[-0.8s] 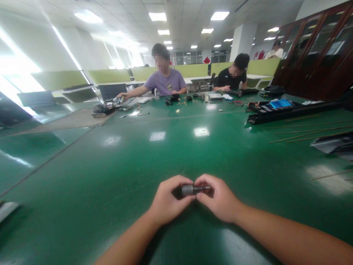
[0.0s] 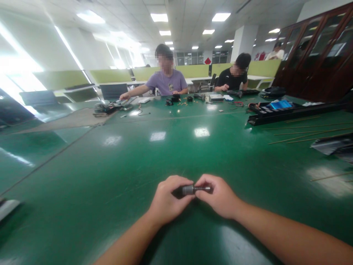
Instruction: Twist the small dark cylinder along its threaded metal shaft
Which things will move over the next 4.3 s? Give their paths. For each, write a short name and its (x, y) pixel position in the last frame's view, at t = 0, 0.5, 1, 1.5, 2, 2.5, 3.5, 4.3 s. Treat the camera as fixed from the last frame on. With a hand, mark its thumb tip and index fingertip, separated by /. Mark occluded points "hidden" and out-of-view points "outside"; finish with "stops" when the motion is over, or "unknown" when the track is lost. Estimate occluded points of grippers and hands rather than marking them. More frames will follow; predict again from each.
dark and silver cylinder with threaded metal shaft: (190, 190) (190, 189) (189, 189) (189, 188) (188, 187) (187, 186) (184, 183) (183, 182)
left hand: (194, 195)/(193, 186) (194, 194)/(193, 186) (194, 194)/(193, 185) (193, 193)/(192, 184) (192, 192)/(191, 183) (190, 191)/(189, 181) (189, 189)/(187, 178) (187, 187)/(186, 177)
right hand: (198, 193)/(196, 191) (198, 193)/(197, 191) (197, 192)/(197, 190) (196, 190)/(198, 190) (197, 189)/(198, 188) (198, 187)/(199, 186) (200, 182)/(202, 183) (202, 181)/(202, 182)

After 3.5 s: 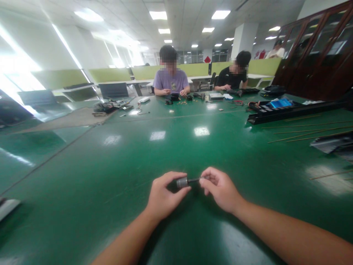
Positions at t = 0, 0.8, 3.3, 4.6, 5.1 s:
dark and silver cylinder with threaded metal shaft: (184, 182) (182, 181) outside outside (48, 229)
left hand: (189, 187)/(187, 177) (187, 185)/(186, 176) (156, 215)/(154, 193) unknown
right hand: (200, 181)/(201, 182) (202, 179)/(202, 180) (190, 200)/(188, 200) (187, 208)/(185, 215) (187, 210)/(185, 216)

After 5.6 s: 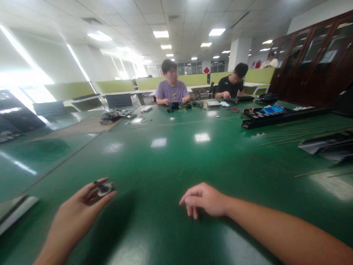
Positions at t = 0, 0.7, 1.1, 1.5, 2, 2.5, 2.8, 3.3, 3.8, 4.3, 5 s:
dark and silver cylinder with threaded metal shaft: (104, 189) (182, 183) (186, 186) (189, 188) stops
left hand: (117, 188)/(109, 182) (187, 189)/(188, 179) (188, 193)/(189, 184) (191, 194)/(193, 185) (193, 196)/(194, 186) (192, 194)/(194, 185) (193, 196)/(195, 187) (193, 195)/(195, 187) (194, 196)/(195, 187) (193, 195)/(194, 186) (194, 193)/(192, 176)
right hand: (183, 202)/(182, 208) (204, 185)/(197, 167) (200, 194)/(195, 174) (200, 197)/(195, 178) (202, 205)/(194, 175) (201, 195)/(194, 182) (200, 195)/(194, 183) (201, 194)/(194, 185) (200, 195)/(194, 187) (199, 193)/(194, 187) (198, 190)/(194, 187)

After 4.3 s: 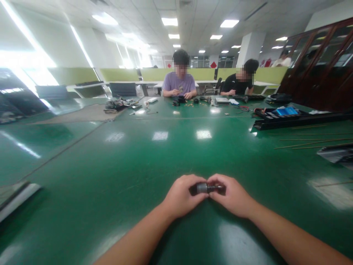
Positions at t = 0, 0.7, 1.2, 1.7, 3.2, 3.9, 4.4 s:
left hand: (206, 195)/(207, 185) (206, 193)/(206, 175) (206, 192)/(206, 182) (206, 192)/(206, 183) (206, 191)/(206, 183) (205, 190)/(205, 181) (204, 189)/(204, 180)
right hand: (212, 193)/(207, 186) (211, 190)/(206, 186) (210, 189)/(206, 186) (211, 189)/(207, 187) (211, 189)/(208, 187) (211, 187)/(209, 186) (212, 186)/(210, 185)

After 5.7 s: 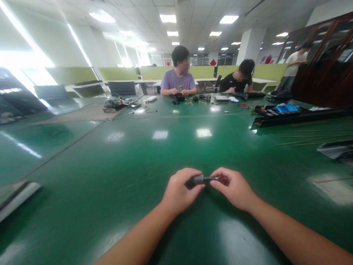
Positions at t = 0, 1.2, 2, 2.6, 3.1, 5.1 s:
dark and silver cylinder with threaded metal shaft: (200, 180) (198, 178) (198, 178) (198, 177) (198, 177) outside
left hand: (202, 184)/(202, 176) (201, 184)/(200, 175) (201, 183)/(200, 174) (200, 183)/(200, 173) (200, 182)/(200, 173) (140, 203)/(136, 184)
right hand: (212, 182)/(211, 180) (213, 180)/(212, 178) (214, 179)/(214, 178) (215, 178)/(215, 177) (216, 178)/(216, 178) (208, 204)/(203, 197)

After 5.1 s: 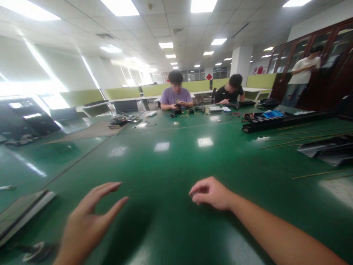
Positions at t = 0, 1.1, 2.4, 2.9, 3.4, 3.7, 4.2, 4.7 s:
dark and silver cylinder with threaded metal shaft: (36, 252) hidden hidden (185, 175) (187, 186) stops
right hand: (192, 200)/(190, 195) (192, 205)/(187, 199) (192, 213)/(185, 199) (196, 189)/(200, 181) (200, 194)/(196, 176) (200, 195)/(195, 177) (198, 194)/(194, 187) (198, 192)/(195, 186)

